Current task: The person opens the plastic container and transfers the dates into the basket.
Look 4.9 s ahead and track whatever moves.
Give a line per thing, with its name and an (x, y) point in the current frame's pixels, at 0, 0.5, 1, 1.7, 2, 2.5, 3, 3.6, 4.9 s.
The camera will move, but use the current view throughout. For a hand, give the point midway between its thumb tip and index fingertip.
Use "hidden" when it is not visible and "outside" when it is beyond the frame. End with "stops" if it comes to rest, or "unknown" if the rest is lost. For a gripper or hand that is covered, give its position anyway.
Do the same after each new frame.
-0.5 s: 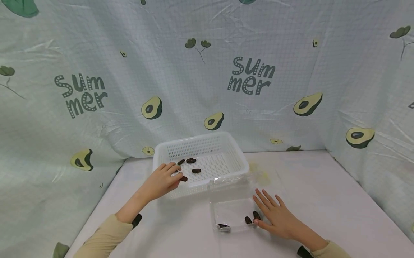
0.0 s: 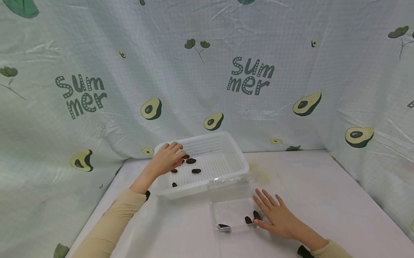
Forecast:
dark red date: (186, 157) (189, 146) (189, 147) (189, 148) (189, 165) stops
left hand: (180, 157) (183, 147) (183, 147) (183, 148) (183, 148) (186, 151) (198, 171) (216, 209) (225, 223)

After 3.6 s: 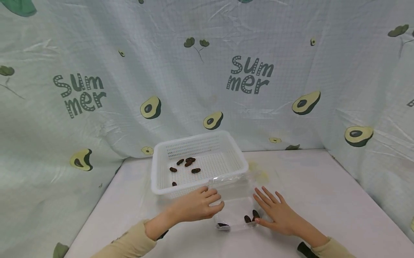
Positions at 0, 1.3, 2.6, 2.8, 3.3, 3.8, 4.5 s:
dark red date: (223, 225) (228, 223) (227, 216) (227, 215) (215, 216) (193, 194) (184, 157)
left hand: (215, 209) (225, 222) (224, 220) (223, 218) (213, 218) (191, 198) (182, 161)

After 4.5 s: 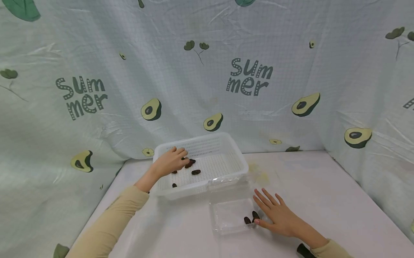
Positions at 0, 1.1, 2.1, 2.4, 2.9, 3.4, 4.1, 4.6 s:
dark red date: (184, 159) (188, 153) hidden hidden (191, 169) stops
left hand: (181, 162) (185, 152) (191, 167) (196, 178) (211, 194) (233, 211) (244, 220) (243, 222)

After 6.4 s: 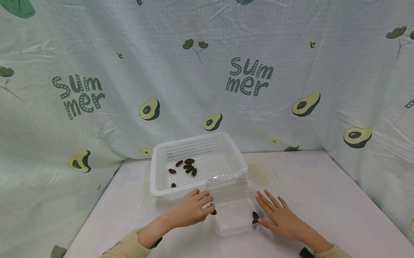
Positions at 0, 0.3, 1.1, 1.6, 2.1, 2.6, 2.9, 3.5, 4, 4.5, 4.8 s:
dark red date: (213, 211) (198, 194) (193, 152) (199, 144) (199, 169) stops
left hand: (207, 211) (191, 194) (188, 152) (194, 143) (193, 144) (196, 148) (200, 151) (209, 188) (230, 216) (249, 222) (252, 223)

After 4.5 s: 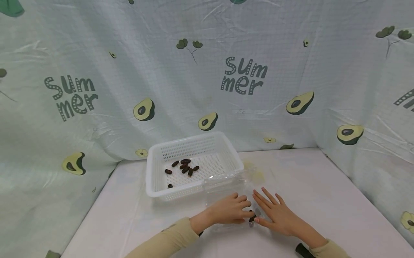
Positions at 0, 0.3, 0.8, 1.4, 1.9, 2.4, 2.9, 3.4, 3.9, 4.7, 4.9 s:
dark red date: (252, 213) (252, 212) (251, 211) (249, 205) (248, 203) (244, 203) (236, 203) (203, 197) (174, 165) (171, 181) (171, 181)
left hand: (246, 219) (249, 220) (247, 217) (246, 209) (245, 207) (241, 208) (232, 209) (200, 202) (173, 170) (171, 158) (171, 158)

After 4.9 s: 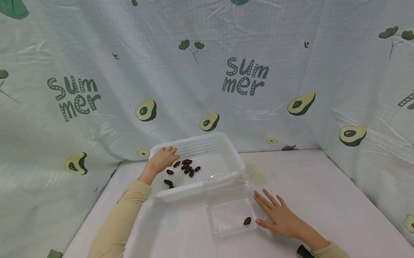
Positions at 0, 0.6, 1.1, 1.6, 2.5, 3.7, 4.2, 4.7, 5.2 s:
dark red date: (247, 221) (247, 221) (247, 221) (247, 221) (247, 220) (232, 214) (207, 198) (185, 169) (181, 148)
left hand: (173, 159) (183, 173) (201, 192) (230, 213) (241, 223) (227, 216) (206, 203) (184, 175) (180, 152)

